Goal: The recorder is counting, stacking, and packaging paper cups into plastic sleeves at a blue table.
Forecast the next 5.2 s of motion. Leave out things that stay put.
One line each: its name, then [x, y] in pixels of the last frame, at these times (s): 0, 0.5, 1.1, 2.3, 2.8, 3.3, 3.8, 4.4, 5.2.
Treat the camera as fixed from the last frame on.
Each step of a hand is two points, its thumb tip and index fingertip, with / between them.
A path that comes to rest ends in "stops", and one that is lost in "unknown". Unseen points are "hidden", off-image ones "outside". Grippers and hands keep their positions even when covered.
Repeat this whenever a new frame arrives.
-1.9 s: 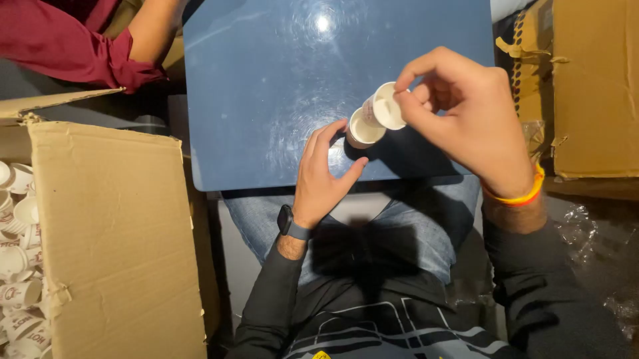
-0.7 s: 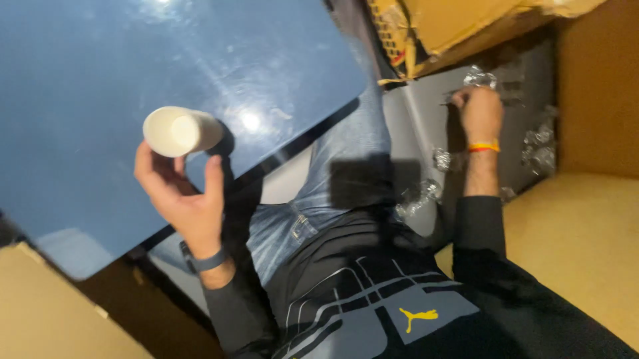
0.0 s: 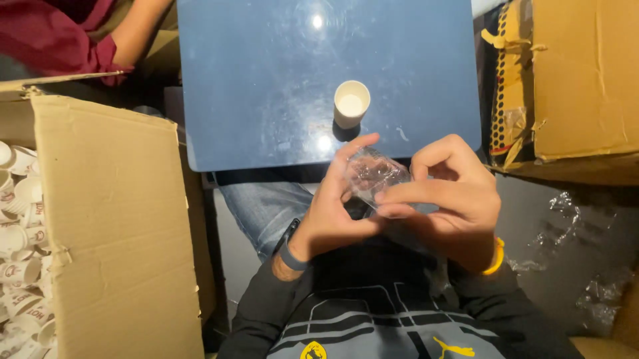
tall stack of white paper cups: [350, 104] [350, 104] [350, 104] [350, 104] [350, 104] [350, 104] [350, 104] [350, 104] [370, 149]
clear plastic sleeve: [375, 179] [385, 215] [387, 315] [393, 204] [344, 223] [348, 203] [334, 198] [309, 174] [322, 178]
left hand: [389, 220]/[374, 138] [358, 225]/[371, 182] [346, 308]/[387, 289] [338, 227]/[317, 164] [363, 264]/[371, 184] [358, 218]/[355, 184] [360, 222]/[352, 173] [340, 178]/[306, 147] [339, 188]/[321, 144]
right hand: [377, 215]/[385, 192] [409, 254]/[419, 250] outside/[453, 329] [465, 229]/[410, 190] [384, 237]/[351, 231] [382, 230]/[363, 219] [368, 232]/[338, 214] [331, 142]/[345, 73] [350, 178]/[389, 105]

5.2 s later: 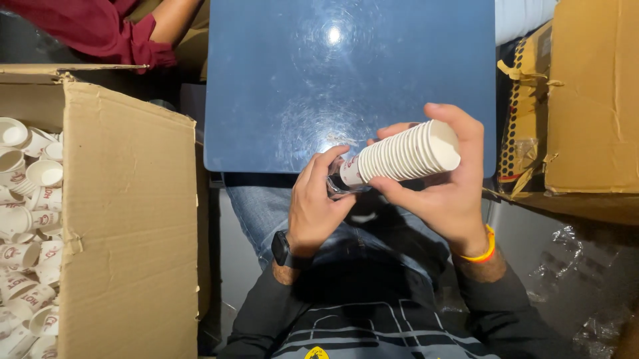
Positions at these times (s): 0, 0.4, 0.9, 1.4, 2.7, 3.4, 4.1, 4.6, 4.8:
tall stack of white paper cups: [401, 156] [377, 164] [350, 178] [344, 186] [383, 195] [355, 200] [361, 196] [381, 197] [378, 194]
clear plastic sleeve: [339, 179] [338, 182] [340, 185] [343, 188] [379, 186] [355, 196] [360, 192] [381, 193] [378, 194]
left hand: [354, 192]/[345, 146] [359, 190]/[348, 155] [366, 192]/[343, 158] [367, 195]/[349, 162] [375, 198]/[374, 151] [351, 180]/[366, 180] [356, 183]/[364, 177] [395, 216]/[396, 181] [386, 208]/[380, 188]
right hand: [375, 183]/[430, 114] [354, 192]/[389, 123] [349, 208]/[344, 144] [343, 233]/[348, 195] [385, 203]/[386, 186] [375, 210]/[371, 195] [372, 210]/[369, 185] [399, 180]/[398, 171] [396, 189]/[388, 176]

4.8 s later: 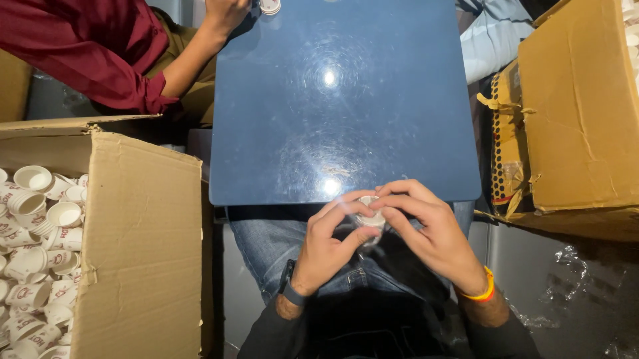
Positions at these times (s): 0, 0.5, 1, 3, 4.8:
tall stack of white paper cups: [369, 219] [377, 202] [454, 152] hidden hidden
clear plastic sleeve: [369, 219] [377, 202] [454, 152] hidden hidden
left hand: [378, 232]/[372, 213] [365, 216]/[350, 172] [345, 175]/[342, 168] [333, 175]/[331, 169] [346, 183]/[343, 177]
right hand: [385, 213]/[376, 202] [379, 222]/[383, 201] [436, 166]/[484, 135] unknown

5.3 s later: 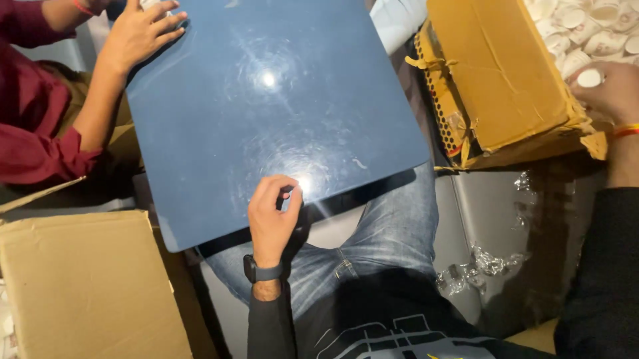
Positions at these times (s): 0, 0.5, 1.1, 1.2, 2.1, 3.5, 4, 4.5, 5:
white paper cup with red print: hidden [491, 85] [290, 173] [286, 172] [274, 167] [285, 158] stops
white paper cup with red print: [590, 79] [548, 101] [365, 155] [365, 147] [306, 158] hidden hidden hidden hidden
left hand: [297, 188]/[293, 183] [296, 183]/[288, 171] [316, 184]/[305, 158] [311, 181]/[301, 158] [299, 183]/[274, 153] [322, 175]/[319, 157] [313, 171]/[291, 145] [291, 172]/[269, 152] [317, 200]/[280, 153]
right hand: [572, 88]/[579, 77] [466, 115]/[480, 104] [337, 181]/[342, 159] [370, 142]/[357, 141] [311, 185]/[308, 160] unknown

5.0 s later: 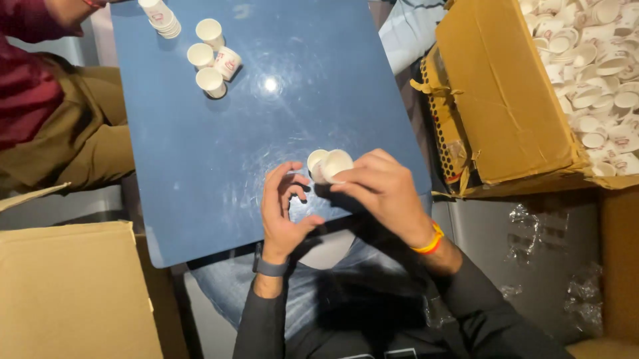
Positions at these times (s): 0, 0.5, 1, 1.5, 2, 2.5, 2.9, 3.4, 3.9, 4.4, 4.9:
white paper cup with red print: [334, 166] [331, 152] [316, 160] hidden hidden hidden hidden hidden hidden hidden hidden
white paper cup with red print: [326, 172] [289, 183] [283, 174] [309, 157] [309, 177] [309, 177] [309, 177] [309, 177] [309, 177] [309, 177] hidden
short stack of white paper cups: hidden hidden hidden hidden hidden hidden hidden [329, 249] [310, 246] [300, 213] [295, 209]
white paper cup with red print: hidden hidden hidden hidden hidden hidden hidden hidden hidden [317, 200] [317, 170]
left hand: [325, 213]/[291, 161] [312, 193]/[291, 166] [307, 186]/[280, 156] [324, 171]/[305, 146] [331, 177]/[301, 143] [326, 177]/[293, 145] [308, 199]/[285, 173] [338, 269]/[343, 249] [324, 261]/[326, 230] [311, 217]/[317, 199] [302, 208]/[308, 196]
right hand: [339, 188]/[339, 177] [346, 169]/[342, 160] [334, 180]/[320, 160] unknown

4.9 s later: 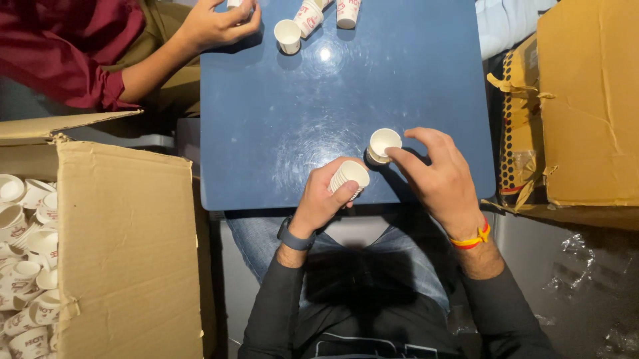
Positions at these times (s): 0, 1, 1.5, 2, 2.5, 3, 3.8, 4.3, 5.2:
left hand: [357, 181]/[364, 171] [355, 181]/[365, 175] [362, 193]/[367, 181] [356, 188]/[369, 179] [361, 194]/[366, 169] [352, 193]/[369, 169] [348, 185]/[360, 150] [354, 186]/[352, 145] [359, 192]/[350, 151]
right hand: [400, 164]/[392, 147] [401, 162]/[399, 146] [375, 194]/[370, 186] [387, 172]/[387, 152] [396, 172]/[395, 165] [377, 195]/[375, 180] [387, 180]/[390, 162] [404, 170]/[404, 161] [402, 170]/[403, 160]

